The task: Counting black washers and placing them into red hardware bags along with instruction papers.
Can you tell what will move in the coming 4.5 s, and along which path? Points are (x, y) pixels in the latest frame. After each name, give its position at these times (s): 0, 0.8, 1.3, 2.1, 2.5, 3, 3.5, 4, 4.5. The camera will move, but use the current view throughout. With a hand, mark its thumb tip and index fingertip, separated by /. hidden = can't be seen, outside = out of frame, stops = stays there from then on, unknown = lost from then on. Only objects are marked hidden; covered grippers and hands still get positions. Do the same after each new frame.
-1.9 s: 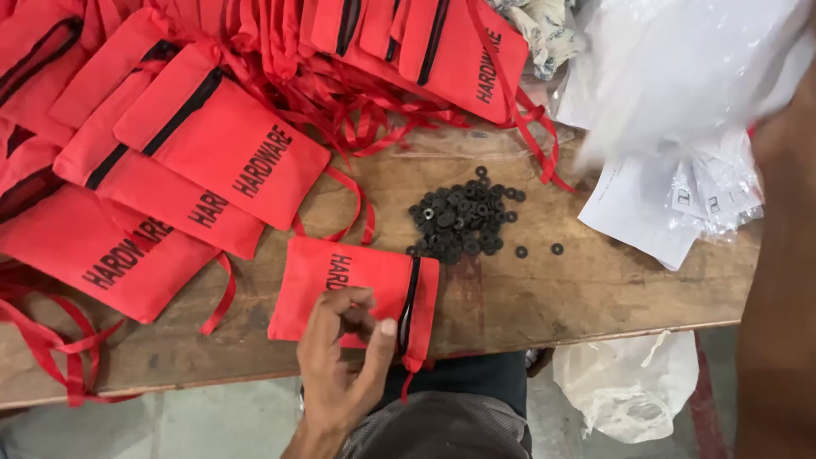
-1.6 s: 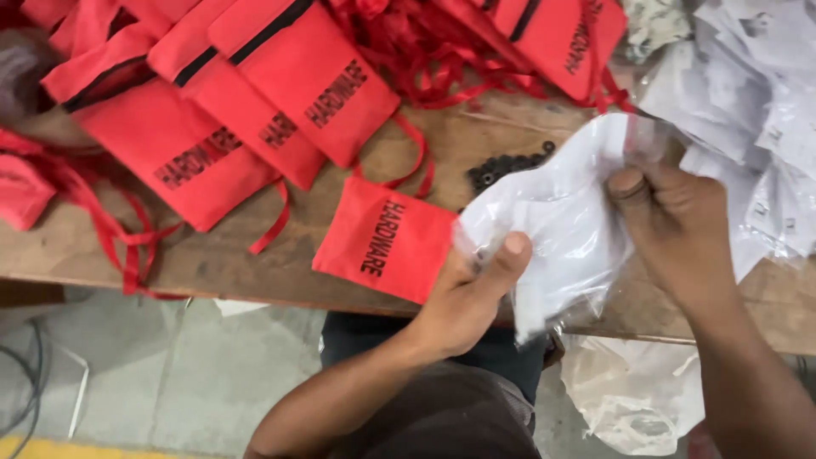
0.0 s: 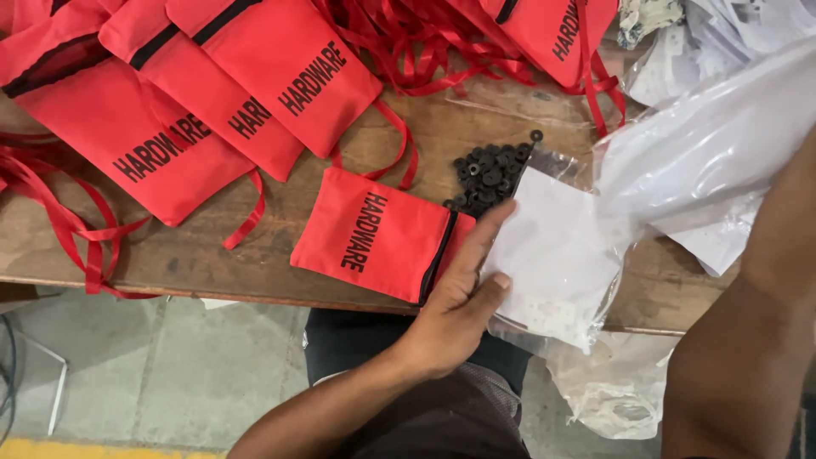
red HARDWARE zipper bag: (380, 238) (380, 238) (380, 238) (378, 253) (381, 255) (367, 252) (371, 243) (387, 253) (383, 256)
instruction paper in clear sleeve: (557, 255) (564, 251) (530, 313) (537, 291) (479, 298) (456, 312) (455, 303) hidden hidden
left hand: (510, 274)/(517, 218) (509, 276)/(515, 236) (463, 290)/(495, 281) (444, 288)/(423, 250) (422, 283)/(413, 273) (421, 287)/(414, 279) (425, 291)/(419, 283) (437, 306)/(433, 300) (426, 286)/(433, 238)

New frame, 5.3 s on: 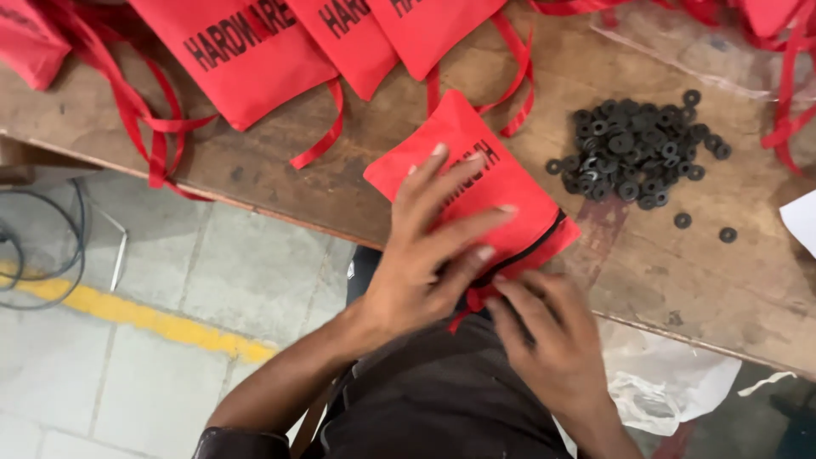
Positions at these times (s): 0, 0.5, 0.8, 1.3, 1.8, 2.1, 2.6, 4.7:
red HARDWARE zipper bag: (469, 198) (446, 181) (434, 199) (458, 196) (433, 229) (444, 222) (448, 219) outside
left hand: (484, 248)/(503, 217) (445, 288)/(451, 275) (438, 303)/(459, 289) (454, 310)/(446, 298) (423, 311)/(417, 310) (413, 305)/(406, 316) (411, 307)/(432, 262) (524, 311)/(540, 311)
right hand: (496, 297)/(502, 276) (464, 286)/(461, 269) (460, 299)/(463, 274) (505, 260)/(504, 244) (502, 291)/(527, 224) (516, 250)/(539, 178) (542, 259)/(529, 235) outside

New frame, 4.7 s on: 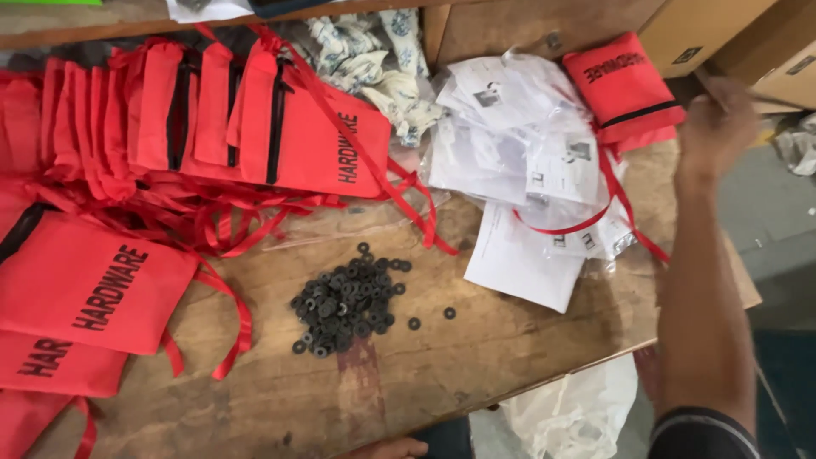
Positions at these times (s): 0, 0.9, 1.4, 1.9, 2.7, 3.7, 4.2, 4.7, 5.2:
red HARDWARE zipper bag: (314, 134) (323, 147) (326, 133) (301, 299) outside outside stops
handful of black washers: hidden hidden hidden hidden hidden (259, 441) (237, 434) (250, 427) (244, 423)
left hand: outside/(413, 455) outside outside outside outside (214, 453)/(268, 389) (149, 457)/(237, 381) (149, 447)/(243, 373) (146, 446)/(232, 371)
right hand: (704, 110)/(706, 89) (306, 227)/(307, 179) (316, 174)/(317, 161) (231, 366)/(226, 337) (342, 344)/(329, 324) (284, 368)/(266, 343) (276, 352)/(275, 337) (285, 402)/(271, 384) (279, 328)/(271, 310)

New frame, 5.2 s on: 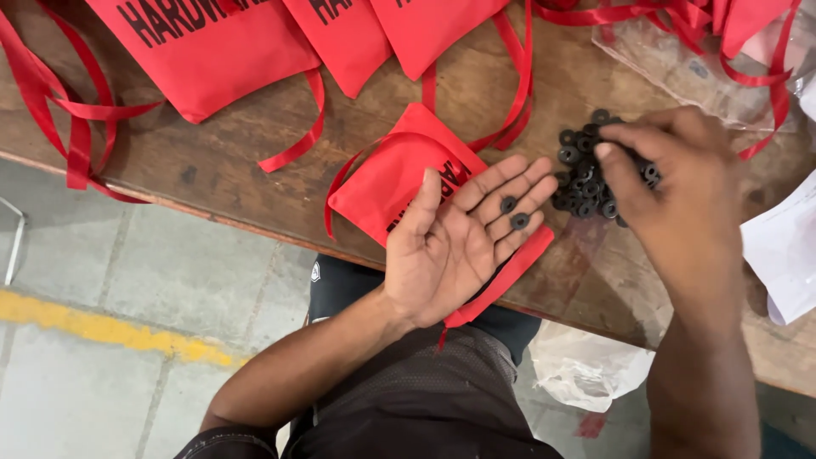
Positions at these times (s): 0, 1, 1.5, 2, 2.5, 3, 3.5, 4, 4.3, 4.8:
right hand: (604, 149)/(610, 125) (621, 179)/(618, 159) (628, 125)/(638, 111) (594, 164)/(586, 154) (542, 210)/(546, 199) (635, 191)/(643, 177) (633, 173)/(639, 155) (584, 139)/(591, 130) (549, 198)/(556, 183) (590, 205)/(599, 181)

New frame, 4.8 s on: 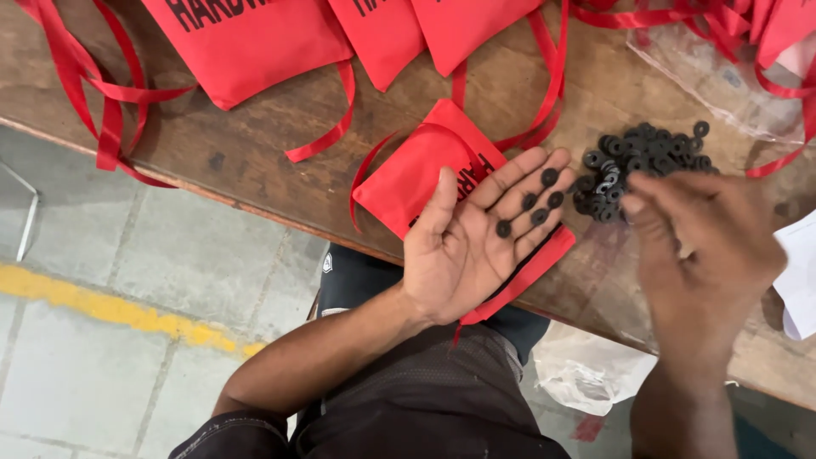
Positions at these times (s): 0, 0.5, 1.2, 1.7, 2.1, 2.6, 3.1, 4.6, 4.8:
red HARDWARE zipper bag: (442, 191) (442, 191) (442, 191) (442, 191) (442, 191) (442, 191) (442, 191) (477, 229) (496, 236)
handful of black washers: (535, 205) (535, 204) (535, 211) (533, 210) (531, 211) (533, 210) (533, 210) (571, 306) (562, 298)
left hand: (442, 163)/(545, 151) (442, 165)/(543, 150) (443, 169)/(543, 153) (440, 169)/(540, 151) (441, 171)/(540, 153) (442, 170)/(544, 152) (442, 167)/(543, 149) (506, 272)/(499, 264) (519, 273)/(518, 264)
right hand: (622, 208)/(635, 184) (620, 154)/(630, 128) (531, 252)/(543, 229) (540, 277)/(528, 244) (568, 252)/(565, 202) (546, 253)/(535, 205) (573, 269)/(587, 228) (644, 276)/(563, 260) (627, 265)/(551, 255)

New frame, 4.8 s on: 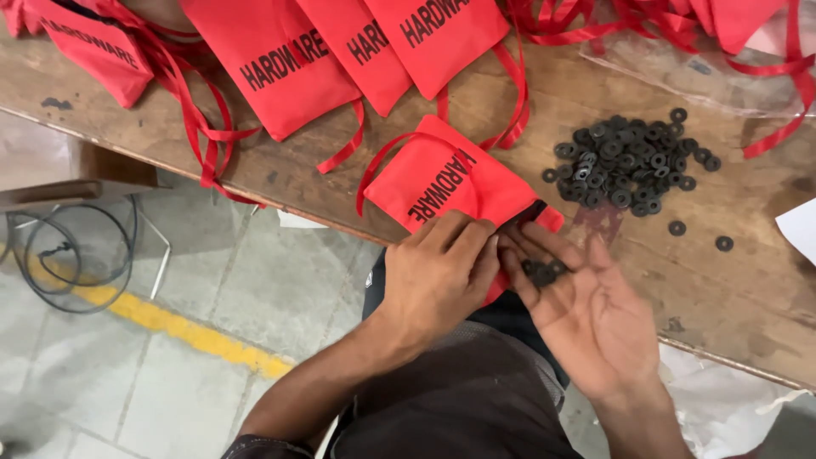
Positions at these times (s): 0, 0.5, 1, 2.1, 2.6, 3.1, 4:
red HARDWARE zipper bag: (459, 204) (485, 181) (489, 178) (495, 197) (484, 206) (497, 196) (497, 196)
instruction paper in clear sleeve: hidden hidden hidden outside outside outside (608, 175)
left hand: (492, 243)/(489, 233) (476, 201)/(468, 191) (459, 204)/(454, 191) (508, 233)/(504, 219) (517, 241)/(513, 231) (530, 236)/(529, 196) (531, 164)/(584, 169)
right hand: (602, 236)/(532, 232) (616, 147)/(489, 150) (619, 149)/(475, 146) (772, 179)/(772, 150) outside outside (644, 200)/(675, 160)

